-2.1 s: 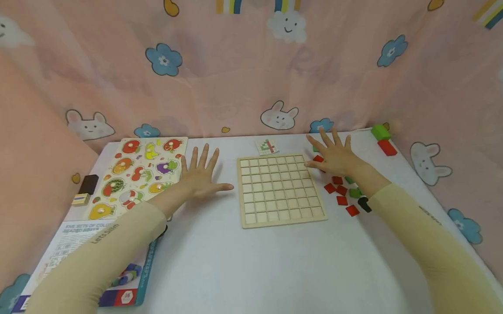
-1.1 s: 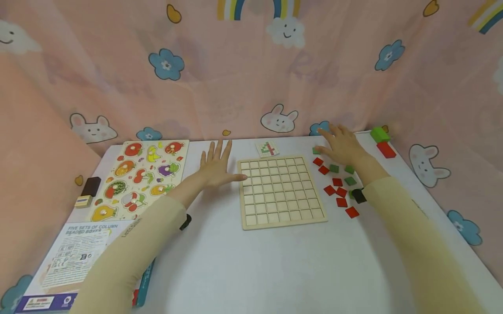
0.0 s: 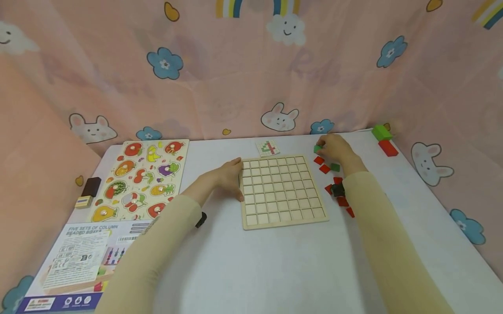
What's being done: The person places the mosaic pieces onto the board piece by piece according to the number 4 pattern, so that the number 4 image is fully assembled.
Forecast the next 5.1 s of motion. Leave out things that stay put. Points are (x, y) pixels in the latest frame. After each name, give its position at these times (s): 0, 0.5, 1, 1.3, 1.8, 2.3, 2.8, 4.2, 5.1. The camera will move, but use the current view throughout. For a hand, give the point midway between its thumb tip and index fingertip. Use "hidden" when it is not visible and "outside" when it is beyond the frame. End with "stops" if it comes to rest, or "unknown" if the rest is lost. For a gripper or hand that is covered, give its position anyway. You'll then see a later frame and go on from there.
green square tile: (317, 148) (294, 152) (282, 161) stops
green square tile: (335, 167) (335, 167) (335, 167) (335, 167) (335, 167) (336, 167) (322, 160) (273, 169) (273, 169)
right hand: (320, 149) (295, 150) (282, 160) (282, 160) (317, 154) (336, 167) (322, 157) (303, 153) (342, 152)

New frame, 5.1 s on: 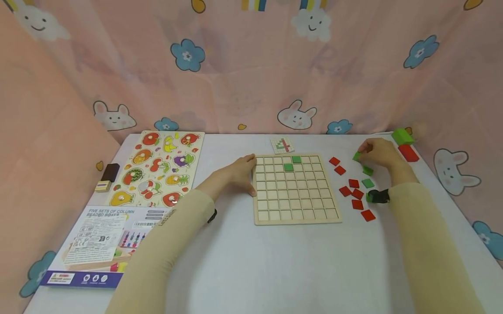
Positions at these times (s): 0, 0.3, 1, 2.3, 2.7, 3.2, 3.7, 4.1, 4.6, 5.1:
lime green square tile: (358, 157) (321, 156) (280, 176) stops
lime green square tile: (368, 171) (368, 171) (368, 171) (369, 172) (366, 169) (292, 171) (272, 184) stops
right hand: (360, 154) (324, 153) (281, 173) (370, 172) (366, 168) (295, 169) (274, 182) (285, 179) (354, 175) (370, 184)

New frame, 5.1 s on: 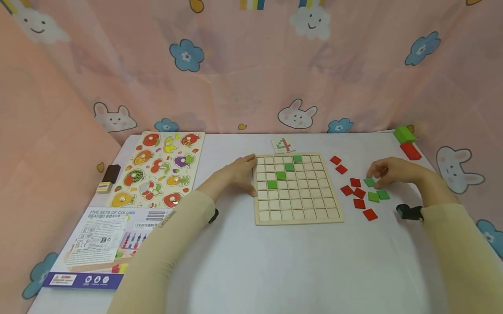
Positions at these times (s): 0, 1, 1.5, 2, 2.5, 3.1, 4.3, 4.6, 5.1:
green square tile: (369, 181) (281, 188) (273, 195) stops
lime green square tile: (373, 197) (373, 197) (373, 197) (373, 196) (373, 195) (364, 182) (284, 193) stops
right hand: (371, 183) (281, 185) (274, 193) (315, 179) (370, 195) (364, 181) (286, 190) (316, 178) (378, 189)

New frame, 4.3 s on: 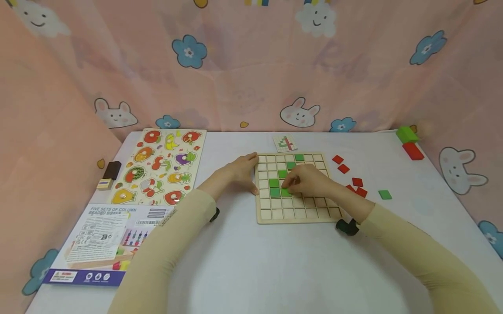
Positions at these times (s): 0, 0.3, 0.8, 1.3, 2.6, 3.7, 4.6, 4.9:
green square tile: (385, 194) (385, 194) (385, 194) (384, 192) (297, 192) stops
red square tile: (338, 159) (338, 159) (338, 159) (338, 159) (338, 159) (338, 160) (309, 161) (303, 164)
right hand: (288, 189) (318, 177) (380, 190) (384, 194) (297, 191) (340, 159) (312, 158) (305, 160)

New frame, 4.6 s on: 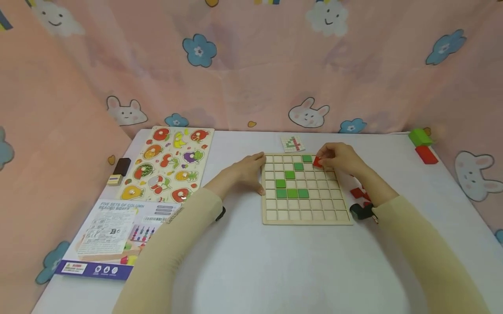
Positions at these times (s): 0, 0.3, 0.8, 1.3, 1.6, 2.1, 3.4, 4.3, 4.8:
red square tile: (352, 171) (352, 171) (352, 171) (352, 171) (354, 170) (326, 166) (311, 174) stops
right hand: (320, 159) (313, 161) (312, 165) (347, 169) (353, 171) (328, 163) (312, 172) (372, 189) (369, 184)

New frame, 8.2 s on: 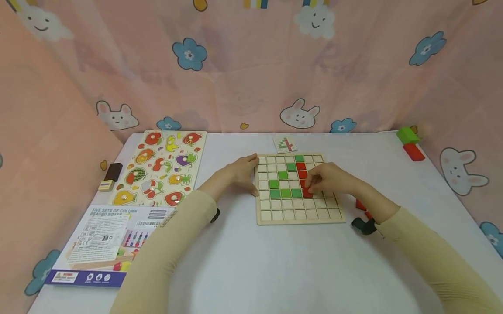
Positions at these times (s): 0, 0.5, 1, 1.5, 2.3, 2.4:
red square tile: (361, 196) (361, 196) (362, 194) (335, 187) (309, 202) (309, 202)
right hand: (310, 190) (329, 188) (363, 196) (338, 188) (318, 196) (327, 194)

